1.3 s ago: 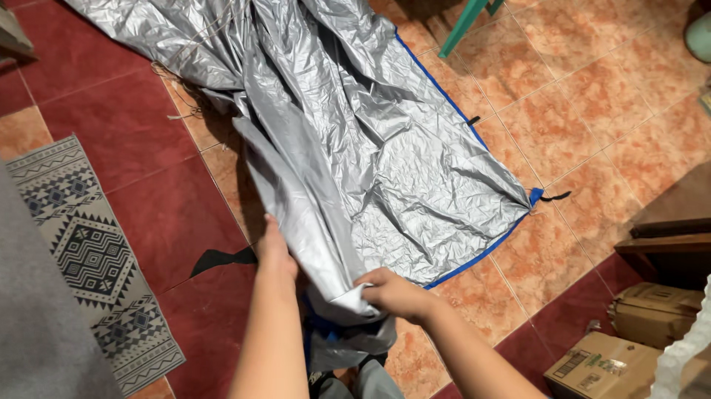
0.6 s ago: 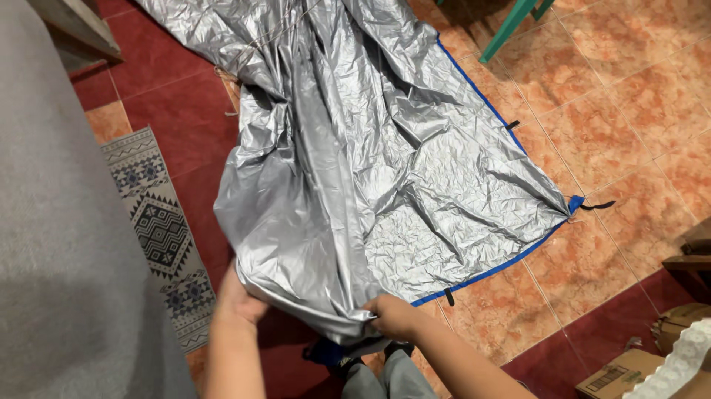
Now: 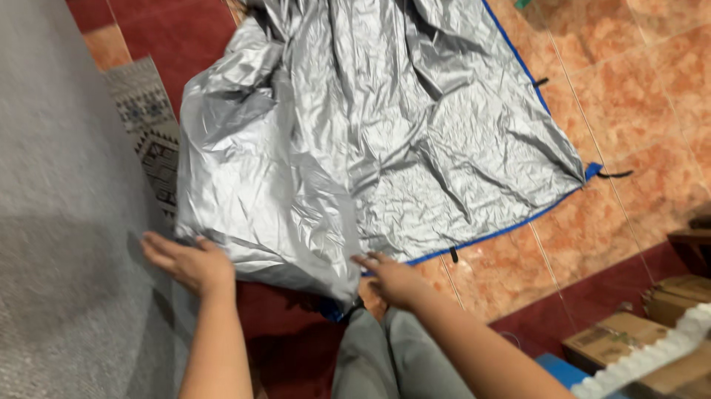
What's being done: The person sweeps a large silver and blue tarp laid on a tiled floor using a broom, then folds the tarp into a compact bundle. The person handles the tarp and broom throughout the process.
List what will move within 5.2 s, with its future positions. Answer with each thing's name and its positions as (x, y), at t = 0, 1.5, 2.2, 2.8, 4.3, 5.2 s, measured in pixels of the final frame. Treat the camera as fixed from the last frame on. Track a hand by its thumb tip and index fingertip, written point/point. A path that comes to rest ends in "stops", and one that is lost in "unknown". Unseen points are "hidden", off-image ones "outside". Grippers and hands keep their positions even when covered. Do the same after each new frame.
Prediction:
silver tarp with blue trim: (355, 133) (359, 214) (369, 231) (390, 191) (357, 15) (357, 15)
left hand: (200, 238)/(143, 237) (353, 275)/(350, 261) (359, 251)/(351, 244) (414, 262)/(414, 239) outside outside
right hand: (372, 286)/(353, 255) (402, 283)/(405, 249) (467, 272)/(466, 266) (461, 279)/(454, 256) outside outside

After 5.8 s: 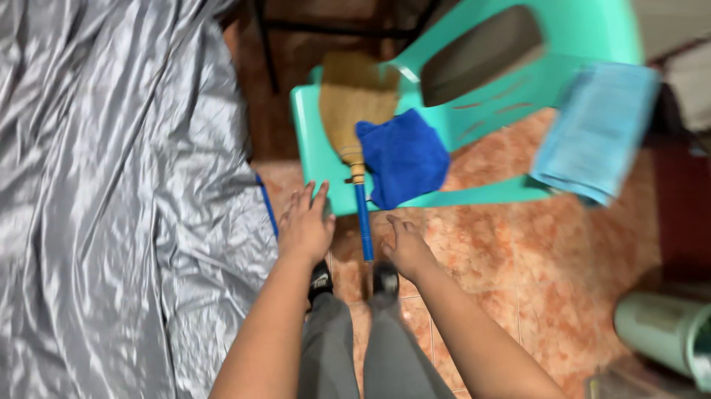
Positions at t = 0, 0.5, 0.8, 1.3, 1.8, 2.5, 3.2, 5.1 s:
straw broom with blue handle: (357, 161) (357, 167) (348, 155) (260, 335) (231, 294) (204, 320) (194, 294) outside
left hand: (331, 218)/(324, 181) (325, 239)/(305, 215) (326, 280)/(300, 265) outside outside outside outside outside
right hand: (384, 246)/(390, 214) (366, 227)/(377, 189) (379, 222)/(381, 194) (333, 300)/(319, 290) (267, 291)/(266, 285) (251, 316)/(246, 307) (247, 287)/(239, 276) (210, 395)/(210, 389)

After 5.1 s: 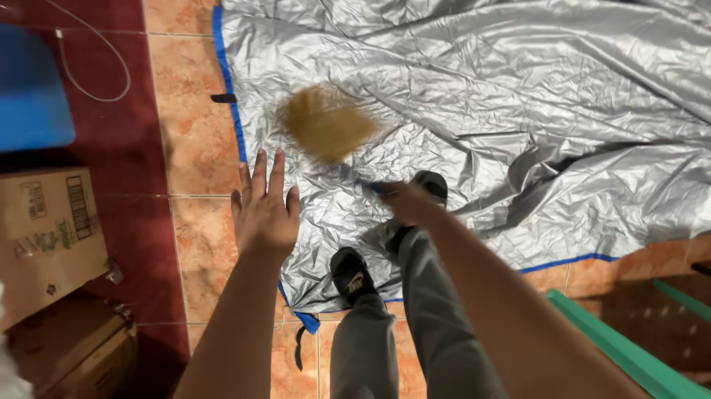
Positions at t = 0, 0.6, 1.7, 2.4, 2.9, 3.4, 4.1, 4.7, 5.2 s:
straw broom with blue handle: (339, 155) (620, 48) (445, 2) outside outside outside outside outside outside
left hand: (297, 190)/(280, 151) (344, 125)/(325, 81) outside outside outside outside outside outside outside
right hand: (383, 200)/(382, 194) (586, 112)/(583, 112) (463, 50)/(461, 52) (473, 7)/(470, 22) outside outside outside outside outside

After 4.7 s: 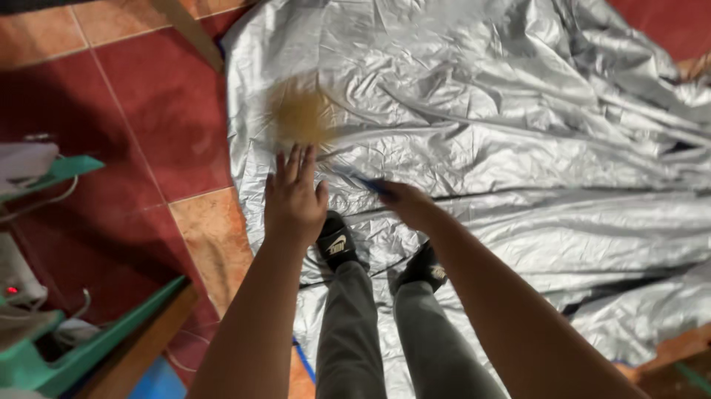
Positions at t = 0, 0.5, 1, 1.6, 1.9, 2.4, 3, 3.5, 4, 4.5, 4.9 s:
silver tarp with blue trim: (489, 177) (489, 177) (489, 177) (489, 177) (489, 177) (489, 177) (489, 177) (489, 177) (592, 198) (603, 198) (599, 213)
straw broom with blue handle: (317, 146) (487, 160) (539, 167) (666, 353) (563, 237) (651, 254) outside (695, 160) outside outside outside
left hand: (323, 184)/(308, 145) (378, 168)/(379, 125) (503, 203)/(513, 164) (579, 220)/(591, 189) (601, 221)/(615, 193) (636, 169)/(649, 146) (646, 68)/(665, 43) (617, 73)/(623, 37) (599, 89)/(614, 59) (654, 102)/(630, 109) (647, 135)/(629, 133)
right hand: (384, 192)/(381, 181) (500, 228)/(494, 222) (490, 268)/(491, 260) (601, 355)/(602, 359) (534, 297)/(542, 289) (623, 315)/(617, 312) (633, 155)/(626, 161) (625, 146)/(610, 158) (648, 131)/(637, 149) (671, 131)/(668, 133) (676, 156)/(664, 156)

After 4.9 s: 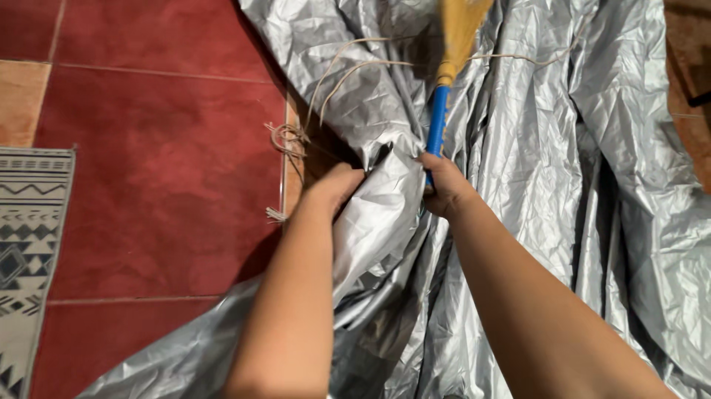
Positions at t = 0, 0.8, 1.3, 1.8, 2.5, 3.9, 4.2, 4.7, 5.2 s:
silver tarp with blue trim: (467, 199) (441, 183) (430, 190) (426, 198) (411, 206) (368, 221) (364, 225) (377, 223) (412, 232)
straw broom with blue handle: (448, 69) (396, 56) (297, 67) (299, 65) (271, 49) (350, 53) (324, 53) (269, 97) (314, 142)
left hand: (370, 174)/(363, 179) (183, 120)/(199, 140) (287, 176)/(286, 171) (285, 175)/(280, 156) (248, 231)/(253, 238) (125, 197)/(137, 197) (153, 171)/(159, 171) (125, 189)/(74, 185) (302, 235)/(315, 198)
right hand: (413, 151)/(409, 156) (391, 161)/(414, 154) (334, 177)/(343, 161) (313, 183)/(333, 168) (285, 191)/(305, 160) (336, 148)/(352, 126) (335, 134)/(339, 138) (343, 163)/(348, 148) (392, 187)/(384, 165)

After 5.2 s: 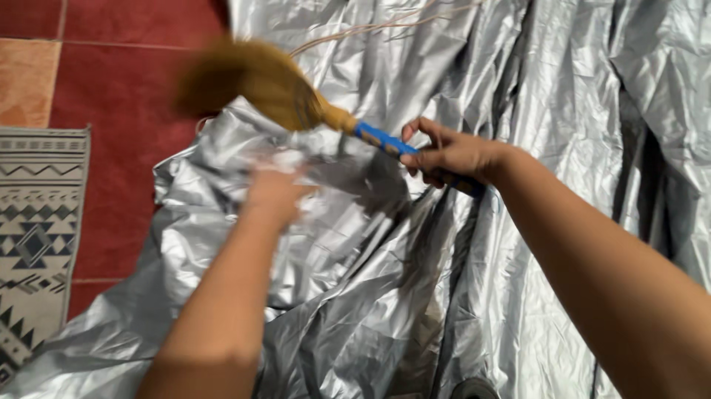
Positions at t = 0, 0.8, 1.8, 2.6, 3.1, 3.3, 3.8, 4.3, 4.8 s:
silver tarp with blue trim: (433, 211) (432, 197) (355, 212) (342, 215) (376, 209) (390, 208) (402, 198) (413, 218) (474, 298)
straw broom with blue handle: (331, 115) (347, 147) (184, 47) (254, 138) (432, 13) (357, 156) (458, 32) (591, 99) (402, 343)
left hand: (320, 214)/(333, 175) (190, 120)/(192, 108) (135, 237)/(121, 222) (190, 214)/(121, 159) (211, 193)/(165, 169) (279, 211)/(270, 185) (263, 187)/(231, 140) (295, 227)/(295, 188) (325, 277)/(312, 222)
right hand: (414, 162)/(406, 139) (462, 170)/(429, 140) (280, 126)/(248, 75) (352, 138)/(330, 114) (447, 68)/(442, 22) (448, 162)/(417, 139) (511, 109)/(506, 62) (605, 167)/(614, 137) outside/(507, 383)

